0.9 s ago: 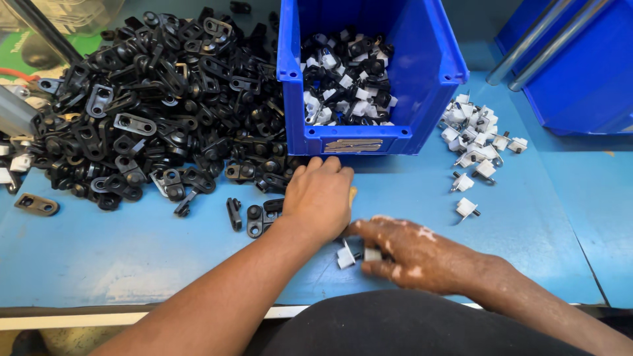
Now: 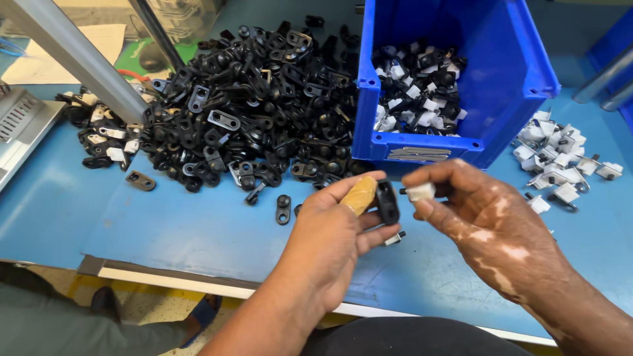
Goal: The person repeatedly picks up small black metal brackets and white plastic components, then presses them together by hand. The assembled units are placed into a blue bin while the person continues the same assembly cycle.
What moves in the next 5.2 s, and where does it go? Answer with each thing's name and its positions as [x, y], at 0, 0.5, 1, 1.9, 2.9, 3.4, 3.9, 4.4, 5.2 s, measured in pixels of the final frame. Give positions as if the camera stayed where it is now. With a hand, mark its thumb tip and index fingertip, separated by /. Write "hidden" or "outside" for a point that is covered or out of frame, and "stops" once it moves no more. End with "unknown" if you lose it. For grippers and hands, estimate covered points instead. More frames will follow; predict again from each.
black oval bracket: [387, 202] [382, 181] [419, 116] [447, 128] [475, 134] [454, 151] [434, 166] [447, 145] hidden
white plastic switch component: [419, 192] [404, 183] [448, 114] [487, 105] [517, 114] [533, 110] [455, 163] [460, 159] hidden
left hand: [371, 187]/[385, 182] [362, 161]/[385, 182] [429, 139]/[422, 82] [435, 111]/[437, 95] [445, 120]/[439, 88] [424, 144]/[424, 109] [440, 113]/[443, 86] [420, 150]/[421, 122] [345, 212]/[342, 198]
right hand: [419, 213]/[414, 194] [413, 201]/[408, 170] [456, 137]/[452, 101] [475, 135]/[528, 87] [503, 129]/[552, 86] [496, 122]/[501, 103] [439, 178]/[470, 142] [437, 199]/[489, 154] [404, 178]/[408, 166]

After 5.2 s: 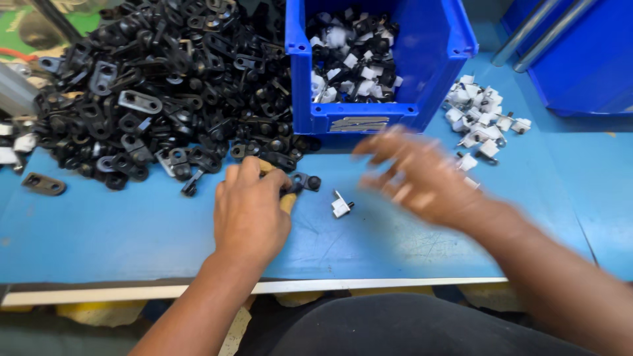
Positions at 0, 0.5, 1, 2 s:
black oval bracket: [305, 183] [315, 155] [372, 143] [302, 115]
white plastic switch component: [341, 207] [363, 168] [390, 113] [306, 74]
left hand: [292, 199]/[286, 184] [308, 183]/[309, 151] [338, 110]/[369, 139] [269, 70]/[272, 35]
right hand: [349, 156]/[353, 142] [361, 167]/[368, 157] [396, 132]/[394, 95] [349, 127]/[350, 82]

